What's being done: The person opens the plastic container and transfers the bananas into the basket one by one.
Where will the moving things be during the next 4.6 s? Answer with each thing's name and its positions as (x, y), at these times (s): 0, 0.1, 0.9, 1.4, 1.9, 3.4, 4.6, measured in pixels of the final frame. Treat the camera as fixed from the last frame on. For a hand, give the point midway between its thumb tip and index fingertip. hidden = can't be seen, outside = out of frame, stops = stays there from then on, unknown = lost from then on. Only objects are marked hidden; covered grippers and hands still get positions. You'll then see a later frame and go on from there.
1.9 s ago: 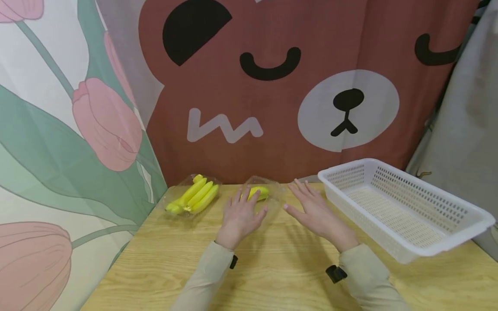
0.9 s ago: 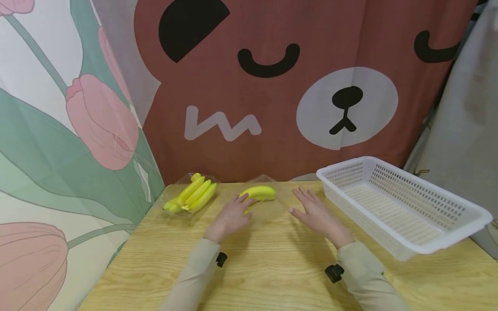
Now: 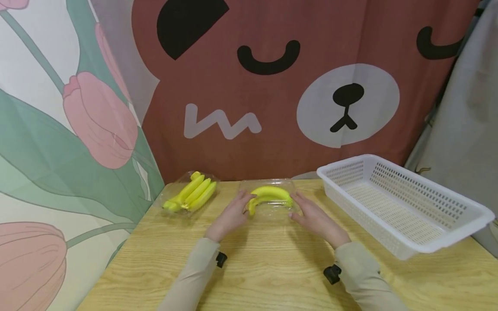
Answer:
clear plastic clamshell container: (269, 197) (269, 197) (271, 198) (271, 199) (272, 198) (270, 187) (270, 182)
right hand: (293, 204) (293, 204) (292, 204) (291, 205) (292, 205) (303, 176) (293, 184)

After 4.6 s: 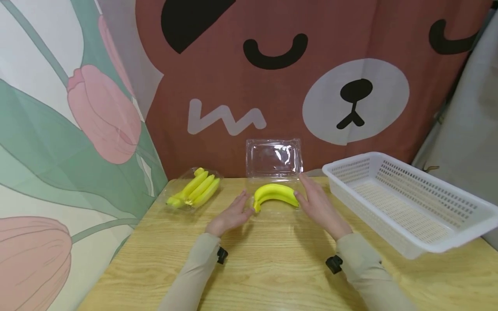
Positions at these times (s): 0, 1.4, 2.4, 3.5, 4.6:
pair of yellow bananas: (275, 192) (271, 193) (272, 191) (276, 178) (297, 168)
right hand: (298, 182) (283, 191) (285, 190) (292, 182) (314, 172)

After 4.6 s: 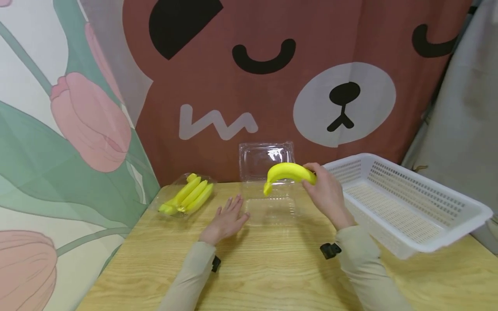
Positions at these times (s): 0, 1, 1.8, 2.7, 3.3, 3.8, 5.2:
pair of yellow bananas: (289, 171) (326, 168) (364, 171) (380, 190) (379, 197) (383, 208) (383, 208)
right hand: (306, 174) (346, 175) (387, 179) (402, 198) (398, 202) (399, 195) (346, 183)

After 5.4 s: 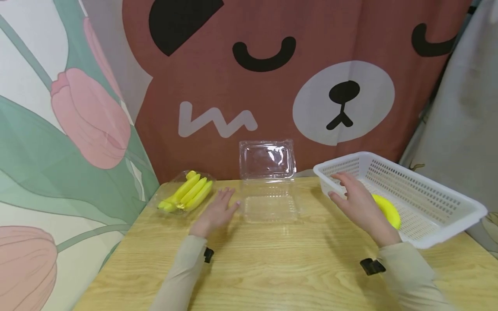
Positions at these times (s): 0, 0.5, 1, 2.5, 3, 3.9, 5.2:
clear plastic container with several bananas: (187, 193) (187, 193) (187, 193) (192, 194) (201, 195) (216, 194) (215, 184)
left hand: (239, 195) (223, 186) (199, 182) (182, 194) (193, 193) (204, 192) (199, 185)
right hand: (332, 184) (306, 187) (285, 192) (250, 194) (232, 194) (226, 199) (225, 190)

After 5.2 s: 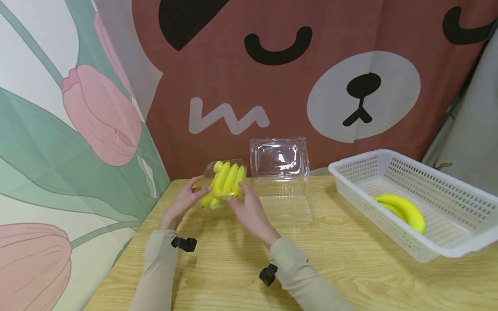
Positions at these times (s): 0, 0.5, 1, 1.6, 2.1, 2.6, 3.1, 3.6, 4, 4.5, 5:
clear plastic container with several bananas: (226, 183) (233, 173) (245, 173) (267, 174) (283, 175) (283, 179) (282, 201) (289, 223) (292, 241) (291, 259) (289, 259)
left hand: (210, 183) (217, 174) (232, 175) (254, 179) (271, 183) (271, 187) (258, 190) (264, 211) (265, 228) (263, 244) (263, 246)
right hand: (235, 189) (248, 176) (265, 174) (289, 176) (307, 179) (308, 183) (313, 204) (321, 221) (321, 228) (317, 246) (316, 248)

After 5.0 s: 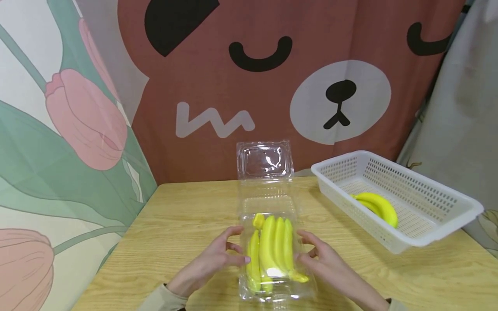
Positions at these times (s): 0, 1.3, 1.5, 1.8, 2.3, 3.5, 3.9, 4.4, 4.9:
right hand: (298, 244) (267, 271) (265, 270) (261, 268) (252, 274) (280, 246) (312, 238) (352, 241) (364, 249)

